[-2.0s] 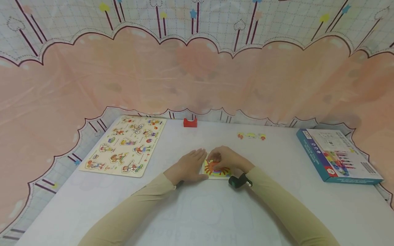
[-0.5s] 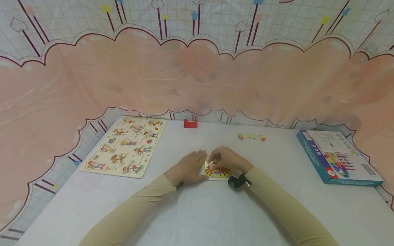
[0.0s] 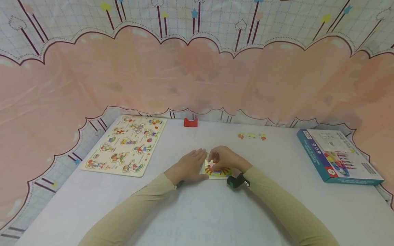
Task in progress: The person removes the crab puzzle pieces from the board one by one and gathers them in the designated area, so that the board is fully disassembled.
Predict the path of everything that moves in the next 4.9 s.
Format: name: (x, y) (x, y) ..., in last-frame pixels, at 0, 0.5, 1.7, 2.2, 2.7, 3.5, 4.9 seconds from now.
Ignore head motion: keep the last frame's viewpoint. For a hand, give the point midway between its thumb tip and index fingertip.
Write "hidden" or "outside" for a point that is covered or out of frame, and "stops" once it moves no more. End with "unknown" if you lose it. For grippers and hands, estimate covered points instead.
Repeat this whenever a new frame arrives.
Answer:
orange and yellow crab-leg jigsaw piece: (210, 163) (211, 162) (212, 161) (213, 160) (216, 160) (239, 146) (243, 142)
right hand: (206, 165) (206, 165) (206, 163) (208, 162) (212, 162) (237, 147) (240, 143)

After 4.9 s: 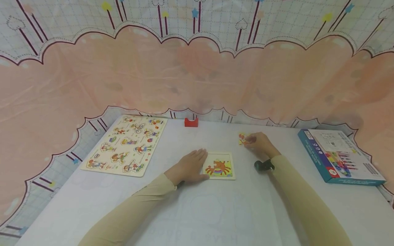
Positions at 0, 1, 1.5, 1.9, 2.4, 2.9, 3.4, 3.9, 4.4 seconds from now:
right hand: (241, 143) (233, 148) (218, 161) (215, 164) (216, 163) (216, 163) (214, 164) stops

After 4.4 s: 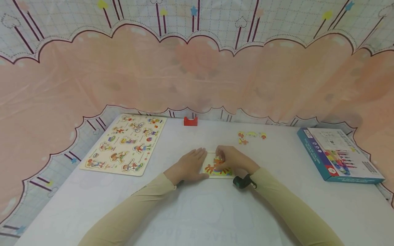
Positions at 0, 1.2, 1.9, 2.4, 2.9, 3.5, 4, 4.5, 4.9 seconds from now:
orange crab-body jigsaw piece: (217, 162) (218, 162) (219, 160) (221, 158) (236, 150) (254, 144) stops
right hand: (211, 163) (214, 163) (214, 162) (217, 158) (231, 151) (250, 144) stops

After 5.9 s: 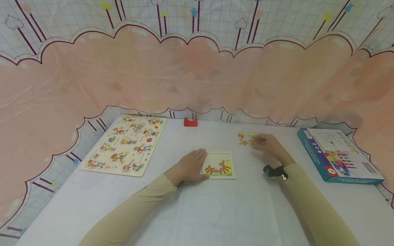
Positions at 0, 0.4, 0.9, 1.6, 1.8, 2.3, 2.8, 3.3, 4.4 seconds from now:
right hand: (248, 143) (232, 154) (221, 164) (221, 166) (221, 166) (221, 165) stops

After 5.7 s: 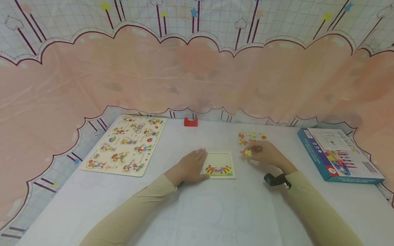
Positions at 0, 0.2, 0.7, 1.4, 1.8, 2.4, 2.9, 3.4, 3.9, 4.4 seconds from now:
yellow jigsaw piece with orange crab legs: (246, 153) (254, 150) (266, 145) (264, 143) stops
right hand: (243, 154) (251, 151) (263, 146) (262, 144) (263, 145) (262, 144) (262, 143) (249, 146) (220, 161) (209, 169)

